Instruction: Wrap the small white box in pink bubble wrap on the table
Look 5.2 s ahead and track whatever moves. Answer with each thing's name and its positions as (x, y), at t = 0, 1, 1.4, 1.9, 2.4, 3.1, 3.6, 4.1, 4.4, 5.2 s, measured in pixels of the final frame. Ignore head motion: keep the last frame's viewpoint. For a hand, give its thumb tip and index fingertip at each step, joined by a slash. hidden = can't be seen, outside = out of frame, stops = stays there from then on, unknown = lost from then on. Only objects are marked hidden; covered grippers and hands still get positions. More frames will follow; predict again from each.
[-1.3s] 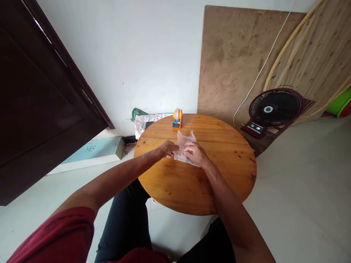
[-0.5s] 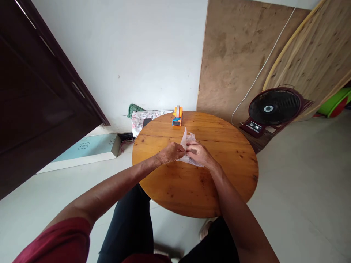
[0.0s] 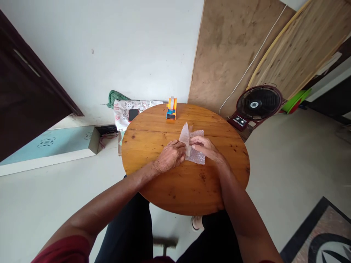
pink bubble wrap sheet: (192, 145) (189, 143) (192, 143) (190, 142) (188, 141) stops
right hand: (193, 146)/(190, 142) (193, 152)/(194, 150) (195, 150)/(198, 153) (193, 145)/(197, 142) (191, 144)/(191, 137) (189, 150)/(189, 136) (185, 147)/(184, 142) (186, 148)/(185, 140) (199, 147)/(199, 148) (192, 139)/(191, 139)

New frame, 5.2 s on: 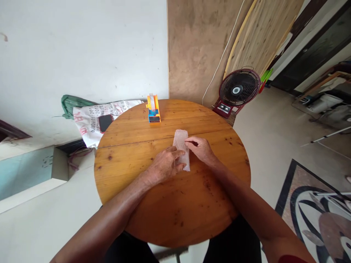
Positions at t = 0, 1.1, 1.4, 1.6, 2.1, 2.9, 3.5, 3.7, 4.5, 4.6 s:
pink bubble wrap sheet: (182, 149) (182, 149) (182, 149) (182, 149) (182, 148) (185, 151) (181, 159) (179, 162) stops
left hand: (182, 164)/(186, 155) (183, 164)/(184, 157) (183, 165)/(184, 158) (183, 165)/(184, 158) (183, 164)/(184, 156) (182, 163)/(176, 154) (183, 164)/(180, 155) (182, 165)/(176, 156) (173, 171)/(178, 159) (174, 170)/(178, 159)
right hand: (186, 143)/(184, 143) (181, 136)/(185, 137) (180, 136)/(186, 138) (180, 136)/(186, 137) (181, 135)/(183, 134) (186, 146)/(192, 147) (183, 160)/(187, 160) (182, 163)/(183, 164) (184, 167)/(183, 165) (184, 168)/(183, 166)

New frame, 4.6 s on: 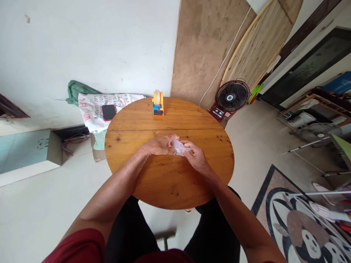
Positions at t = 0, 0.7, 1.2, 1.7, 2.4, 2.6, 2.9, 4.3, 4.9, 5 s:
left hand: (175, 153)/(178, 145) (180, 143)/(175, 145) (174, 152)/(176, 146) (175, 152)/(177, 145) (177, 152)/(182, 143) (180, 145)/(182, 143) (179, 133)/(181, 144) (185, 145)/(186, 136) (186, 151)/(188, 142) (186, 151)/(187, 142)
right hand: (183, 151)/(182, 150) (185, 161)/(178, 153) (185, 162)/(178, 153) (185, 162)/(179, 155) (185, 160)/(181, 153) (182, 157)/(183, 141) (181, 148)/(183, 135) (187, 139)/(187, 133) (191, 137)/(188, 138) (190, 137)/(187, 139)

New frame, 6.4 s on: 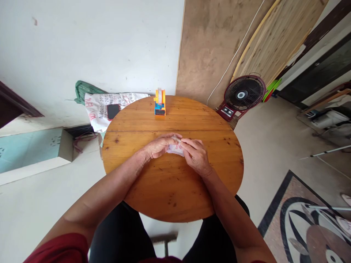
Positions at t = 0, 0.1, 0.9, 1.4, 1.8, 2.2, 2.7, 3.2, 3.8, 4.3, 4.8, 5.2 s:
pink bubble wrap sheet: (175, 148) (175, 148) (177, 144) (178, 147) (179, 147) (178, 147) (179, 147) (179, 148) (179, 148) stops
small white box: (175, 148) (175, 148) (178, 144) (180, 146) (181, 146) (179, 146) (181, 146) (181, 146) stops
left hand: (179, 144)/(181, 137) (179, 143)/(181, 137) (178, 141)/(182, 133) (174, 136)/(175, 131) (180, 140)/(177, 137) (181, 142)/(178, 142) (178, 138)/(177, 137) (180, 143)/(182, 144) (179, 142)/(178, 138) (179, 139)/(176, 135) (171, 134)/(171, 134) (179, 141)/(176, 136)
right hand: (184, 148)/(177, 144) (184, 149)/(176, 144) (179, 152)/(184, 132) (181, 154)/(184, 132) (182, 155)/(184, 134) (182, 152)/(182, 134) (182, 155)/(183, 134) (181, 154)/(182, 134) (183, 154)/(184, 134) (186, 155)/(187, 133) (207, 137)/(205, 132) (203, 139)/(200, 136)

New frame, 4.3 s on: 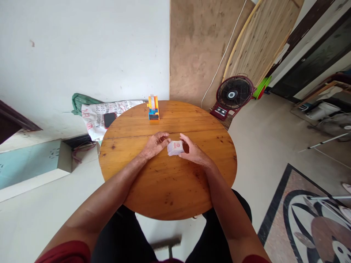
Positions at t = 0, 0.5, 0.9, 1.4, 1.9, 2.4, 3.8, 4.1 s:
left hand: (172, 140)/(169, 137) (165, 136)/(165, 136) (172, 142)/(170, 138) (175, 146)/(172, 141) stops
right hand: (180, 155)/(180, 134) (200, 136)/(198, 132) (196, 139)/(193, 136) (195, 139)/(192, 137) (195, 139)/(191, 137) (191, 139)/(189, 137) (178, 146)/(178, 141) (180, 143)/(178, 144)

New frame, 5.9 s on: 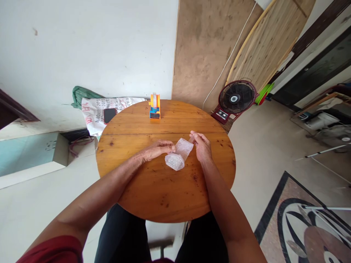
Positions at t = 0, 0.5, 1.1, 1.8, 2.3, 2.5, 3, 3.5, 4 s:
pink bubble wrap sheet: (179, 154) (176, 154) (175, 150) (173, 150) (176, 148) (178, 145) (178, 144) (177, 147) (176, 142)
left hand: (176, 149)/(175, 153) (174, 144)/(177, 146) (173, 142)/(176, 139) (175, 145)/(179, 141) (174, 141)/(177, 138) (173, 140)/(175, 135) (174, 140)/(169, 140) (178, 148)/(172, 142) (165, 135)/(162, 133)
right hand: (195, 134)/(193, 135) (195, 133)/(192, 134) (184, 141)/(185, 135) (180, 143)/(180, 143) (184, 142)/(185, 147) (187, 140)/(188, 143) (186, 139)/(187, 141) (184, 140)/(178, 137) (190, 137)/(189, 139)

